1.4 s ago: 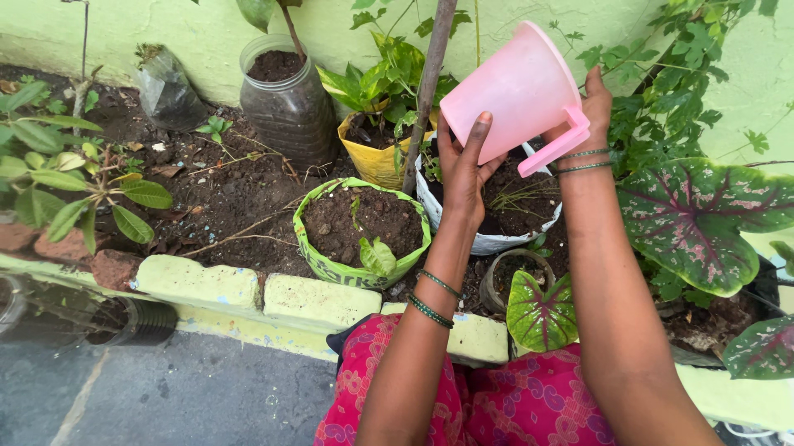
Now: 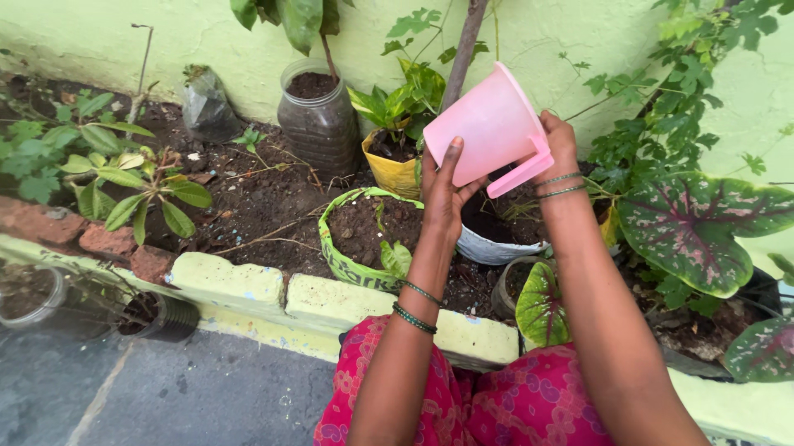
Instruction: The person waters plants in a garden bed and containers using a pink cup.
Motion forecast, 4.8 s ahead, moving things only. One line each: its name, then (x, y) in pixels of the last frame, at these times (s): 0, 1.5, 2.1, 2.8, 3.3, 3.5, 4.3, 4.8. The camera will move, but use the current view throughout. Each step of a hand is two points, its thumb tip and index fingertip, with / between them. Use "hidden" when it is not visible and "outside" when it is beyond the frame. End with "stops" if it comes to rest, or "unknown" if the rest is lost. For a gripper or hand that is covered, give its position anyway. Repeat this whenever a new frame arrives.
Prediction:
pink plastic cup with handle: (486, 128) (489, 131) (504, 135) (516, 141) stops
left hand: (457, 142)/(446, 132) (460, 144)/(449, 136) (472, 150)/(465, 139) (484, 155)/(478, 147) stops
right hand: (542, 114)/(520, 115) (541, 120)/(513, 117) (556, 125)/(534, 122) (573, 131)/(548, 129) (579, 134)/(552, 135) (579, 134)/(551, 135) (576, 136)/(552, 138) (572, 137)/(553, 139)

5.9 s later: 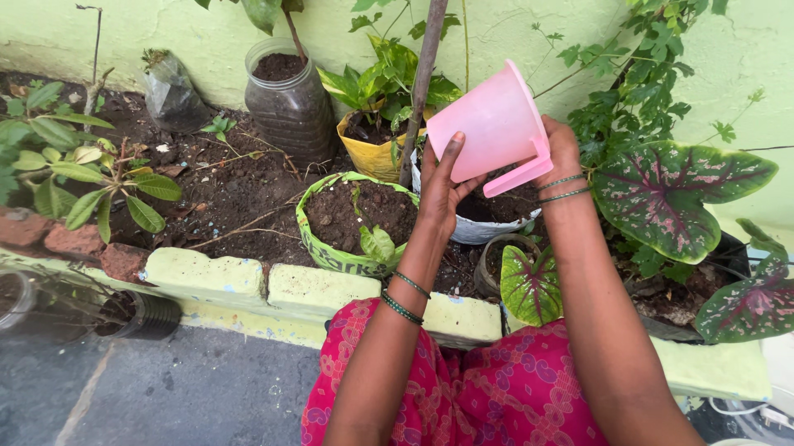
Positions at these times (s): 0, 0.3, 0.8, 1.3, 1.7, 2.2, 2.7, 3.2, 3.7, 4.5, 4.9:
pink plastic cup with handle: (488, 125) (489, 124) (497, 127) (510, 130) (519, 133) (528, 134) (534, 135) (542, 134) (543, 135) (533, 140) (530, 139)
left hand: (458, 139)/(448, 129) (460, 138)/(447, 129) (469, 140)/(453, 126) (480, 143)/(467, 129) (490, 146)/(474, 130) (498, 147)/(484, 131) (504, 149)/(488, 133) (513, 149)/(493, 132) (514, 149)/(495, 133) (504, 153)/(487, 136) (500, 152)/(485, 136)
right hand: (542, 117)/(523, 116) (539, 116)/(521, 115) (543, 121)/(529, 119) (553, 125)/(534, 120) (559, 134)/(540, 125) (567, 133)/(547, 125) (576, 134)/(555, 127) (594, 128)/(571, 124) (596, 129)/(571, 125) (576, 139)/(554, 128) (572, 141)/(552, 132)

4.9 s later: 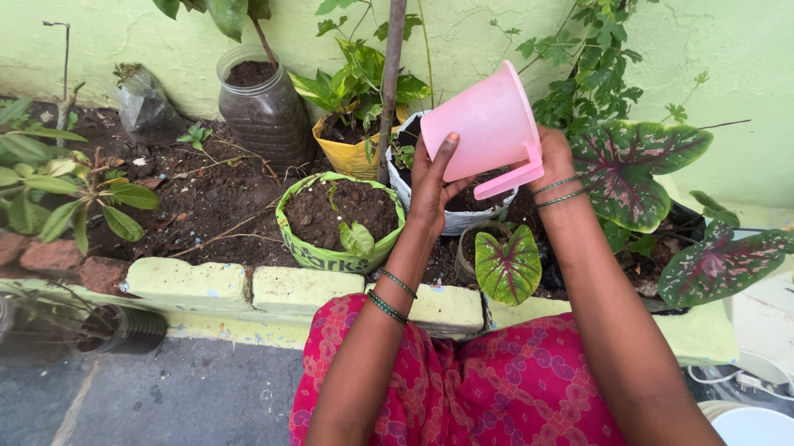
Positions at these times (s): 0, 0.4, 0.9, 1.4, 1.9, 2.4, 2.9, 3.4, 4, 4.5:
pink plastic cup with handle: (481, 125) (471, 123) (452, 118) (430, 113) (416, 116) (391, 120) (356, 134) (346, 141) (321, 163) (303, 174)
left hand: (452, 138)/(441, 126) (442, 137)/(432, 124) (424, 133)/(413, 124) (401, 131)/(390, 120) (387, 133)/(376, 125) (359, 138)/(355, 128) (323, 149)/(326, 141) (313, 154)/(317, 147) (285, 175)/(296, 168) (269, 187)/(280, 179)
right hand: (530, 129)/(511, 122) (521, 122)/(501, 112) (507, 111)/(488, 110) (492, 97)/(464, 99) (477, 97)/(451, 100) (454, 98)/(429, 103) (419, 106)/(390, 113) (408, 116)/(383, 120) (383, 135)/(368, 140) (369, 142)/(351, 148)

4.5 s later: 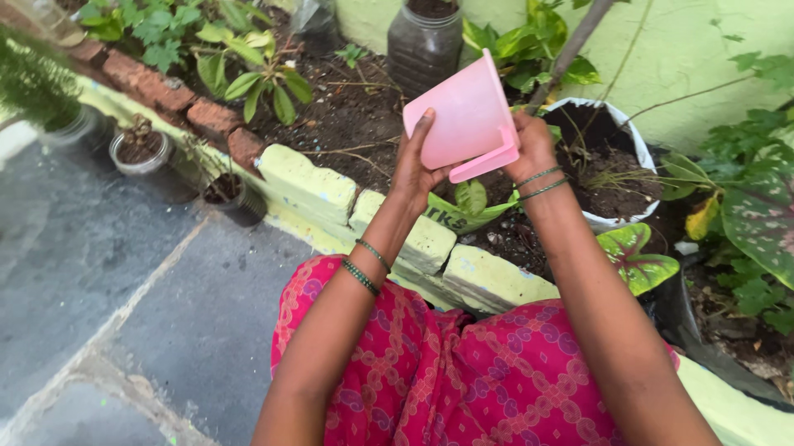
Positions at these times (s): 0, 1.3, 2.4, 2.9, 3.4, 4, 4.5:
pink plastic cup with handle: (460, 114) (473, 118) (480, 106) (482, 96) (485, 68) (479, 41) (477, 23)
left hand: (430, 113)/(432, 112) (441, 117)/(437, 119) (449, 110)/(449, 109) (448, 99)/(456, 97) (448, 72)/(463, 72) (445, 39)/(452, 44) (447, 27)/(442, 36)
right hand: (518, 111)/(497, 110) (525, 117)/(503, 108) (532, 99)/(512, 100) (536, 84)/(511, 83) (546, 54)/(520, 52) (540, 38)/(514, 34) (536, 26)/(512, 23)

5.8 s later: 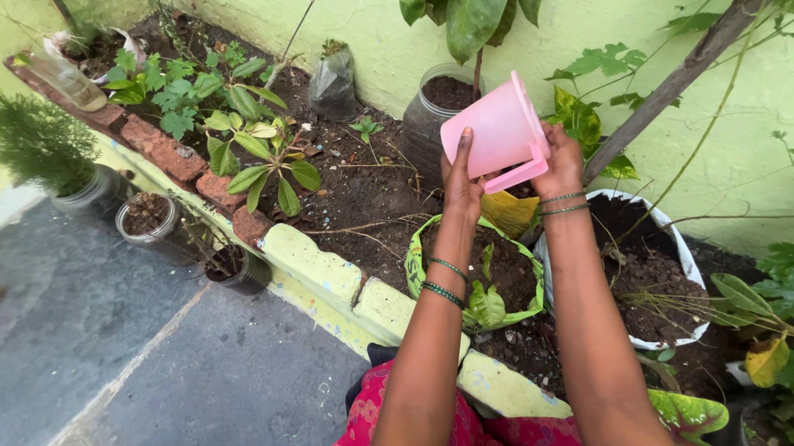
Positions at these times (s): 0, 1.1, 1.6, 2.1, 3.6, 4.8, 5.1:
pink plastic cup with handle: (495, 129) (495, 125) (492, 126) (496, 128) (496, 126) (519, 143) (525, 146)
left hand: (467, 132)/(465, 132) (473, 128)/(455, 134) (470, 129)/(454, 135) (475, 129)/(460, 134) (477, 129)/(457, 136) (496, 150)/(475, 156) (504, 153)/(474, 165)
right hand: (560, 125)/(540, 124) (556, 123)/(531, 122) (553, 123)/(526, 122) (549, 127)/(527, 122) (554, 123)/(528, 117) (577, 130)/(551, 128) (573, 136)/(553, 128)

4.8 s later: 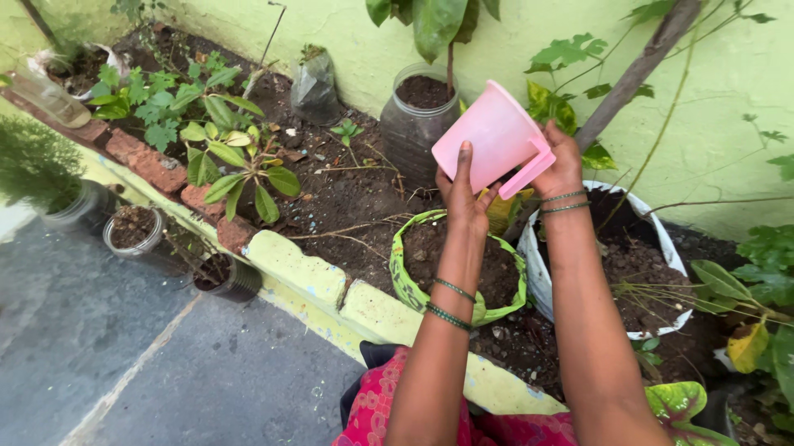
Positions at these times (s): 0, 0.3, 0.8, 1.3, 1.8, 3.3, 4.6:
right hand: (551, 121)/(525, 120) (548, 127)/(527, 120) (548, 124)/(532, 121) (547, 121)/(530, 126) (552, 121)/(527, 120) (557, 123)/(544, 121) (549, 120)/(532, 118)

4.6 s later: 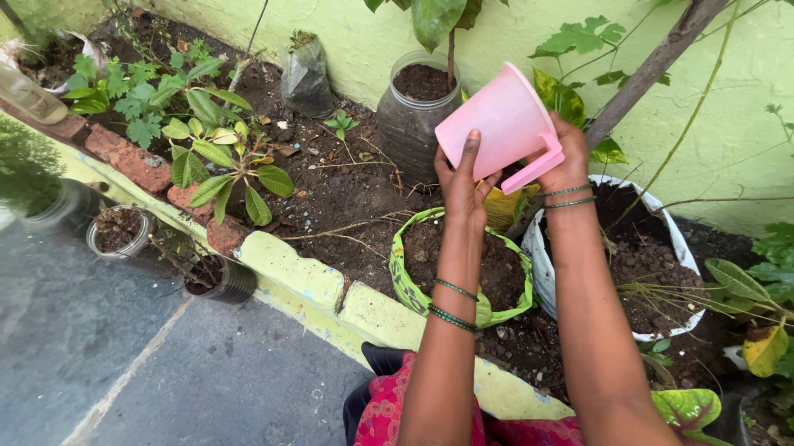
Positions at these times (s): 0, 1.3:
pink plastic cup with handle: (496, 125) (465, 121)
left hand: (476, 135)/(448, 141) (445, 134)/(421, 141)
right hand: (555, 113)/(536, 111) (523, 104)/(500, 104)

